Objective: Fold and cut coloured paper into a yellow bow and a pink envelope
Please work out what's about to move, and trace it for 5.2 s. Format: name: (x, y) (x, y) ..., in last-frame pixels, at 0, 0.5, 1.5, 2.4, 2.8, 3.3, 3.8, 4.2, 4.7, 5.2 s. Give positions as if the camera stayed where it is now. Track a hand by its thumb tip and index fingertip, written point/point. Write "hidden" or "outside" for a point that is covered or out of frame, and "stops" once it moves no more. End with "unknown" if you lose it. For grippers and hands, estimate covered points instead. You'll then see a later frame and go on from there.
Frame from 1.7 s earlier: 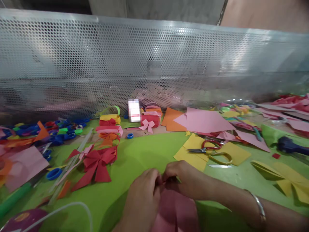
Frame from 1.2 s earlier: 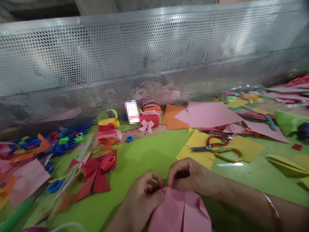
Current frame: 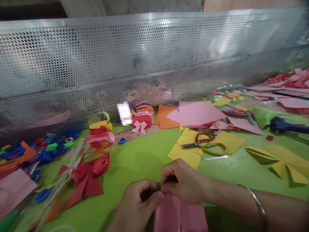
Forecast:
pink folded paper envelope: (180, 214) (161, 189) (158, 201) (166, 215) (168, 211) (168, 210) (171, 207) (171, 208) (171, 210) (175, 215)
left hand: (162, 194)/(161, 201) (142, 170)/(142, 178) (146, 193)/(142, 174) (139, 213)/(151, 175) unknown
right hand: (164, 189)/(166, 192) (163, 164)/(164, 165) (164, 162)/(157, 155) (161, 176)/(157, 175) (165, 175)/(163, 175) (166, 174)/(163, 175) (173, 166)/(171, 166) (168, 174)/(167, 173) (174, 178)/(164, 183) (170, 185)/(166, 189)

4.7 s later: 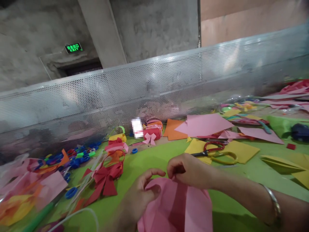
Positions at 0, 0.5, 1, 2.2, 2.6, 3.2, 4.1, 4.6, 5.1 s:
pink folded paper envelope: (176, 208) (179, 209) (180, 211) (178, 205) (181, 209) (185, 214) (186, 210) (197, 218) (178, 193)
left hand: (162, 191)/(165, 175) (153, 166)/(168, 179) (168, 178)/(166, 185) unknown
right hand: (180, 179)/(170, 183) (175, 184)/(172, 187) (176, 185)/(168, 181) (173, 180)/(165, 178) (172, 183)/(172, 183) (181, 185)/(175, 183) (173, 170)/(177, 181) (183, 196)/(195, 194) (169, 152)/(170, 160)

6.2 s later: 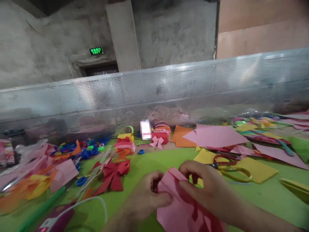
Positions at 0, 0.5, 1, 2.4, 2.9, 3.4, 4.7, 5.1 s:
pink folded paper envelope: (184, 205) (184, 207) (185, 213) (186, 219) (187, 222) (198, 222) (194, 219) (192, 218)
left hand: (176, 200)/(175, 185) (172, 192)/(179, 190) (179, 186)/(179, 196) (180, 195)/(176, 211) (187, 193)/(182, 211) (176, 190)/(189, 198) (174, 182)/(177, 185) (172, 181)/(175, 186)
right hand: (183, 180)/(185, 185) (183, 181)/(186, 182) (184, 181)/(187, 194) (190, 187)/(188, 195) (193, 185)/(191, 194) (186, 194)/(183, 195) (186, 200)/(199, 199) (181, 195)/(196, 199)

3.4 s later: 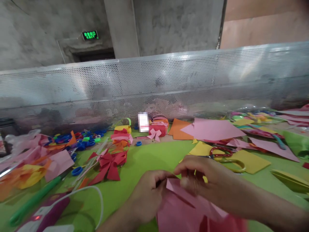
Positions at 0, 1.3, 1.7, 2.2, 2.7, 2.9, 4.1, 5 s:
pink folded paper envelope: (193, 210) (188, 208) (186, 207) (186, 208) (183, 210) (177, 197) (189, 204) (193, 202)
left hand: (172, 181)/(184, 188) (171, 173)/(173, 176) (168, 172)/(172, 176) (172, 176)/(167, 164) (170, 169)/(172, 179) (154, 151)/(166, 168) (173, 170)/(173, 188) (184, 188)/(185, 185)
right hand: (182, 185)/(179, 185) (181, 190)/(194, 189) (177, 185)/(191, 189) (176, 182)/(180, 187) (177, 186)/(197, 191) (176, 162)/(192, 179) (184, 181)/(170, 168) (187, 176)/(180, 171)

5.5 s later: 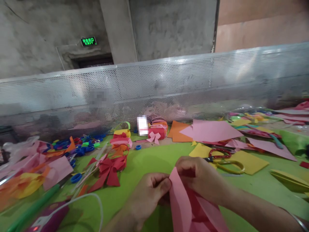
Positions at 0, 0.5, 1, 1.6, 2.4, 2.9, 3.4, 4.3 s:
pink folded paper envelope: (193, 208) (193, 207) (192, 209) (190, 208) (185, 209) (183, 206) (183, 209) (184, 210)
left hand: (179, 179)/(181, 192) (179, 177)/(177, 194) (175, 182)/(170, 198) (178, 176)/(177, 190) (183, 191)/(182, 183) (175, 175)/(176, 178) unknown
right hand: (180, 178)/(177, 183) (181, 179)/(176, 170) (183, 179)/(175, 178) (186, 182)/(179, 182) (188, 186)/(173, 187) (183, 183)/(175, 174) (175, 177)/(172, 175) (191, 185)/(177, 177)

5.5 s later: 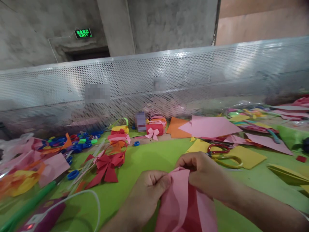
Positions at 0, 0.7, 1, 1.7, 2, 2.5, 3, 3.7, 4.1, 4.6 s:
pink folded paper envelope: (186, 205) (190, 205) (190, 206) (190, 208) (188, 208) (193, 216) (166, 172) (162, 167) (165, 162) (166, 159)
left hand: (176, 174)/(165, 194) (176, 177)/(166, 195) (177, 178)/(167, 194) (176, 176)/(165, 196) (175, 183)/(163, 198) (183, 194)/(169, 209) (147, 153)/(149, 162) (162, 168)/(160, 171) (157, 158)/(163, 164) (165, 171)/(165, 167)
right hand: (185, 179)/(177, 180) (181, 177)/(180, 182) (183, 178)/(179, 184) (192, 183)/(176, 180) (178, 168)/(176, 176) (183, 194)/(192, 197) (173, 153)/(172, 161) (173, 172)/(168, 170) (171, 170)/(173, 169) (171, 168)/(177, 172)

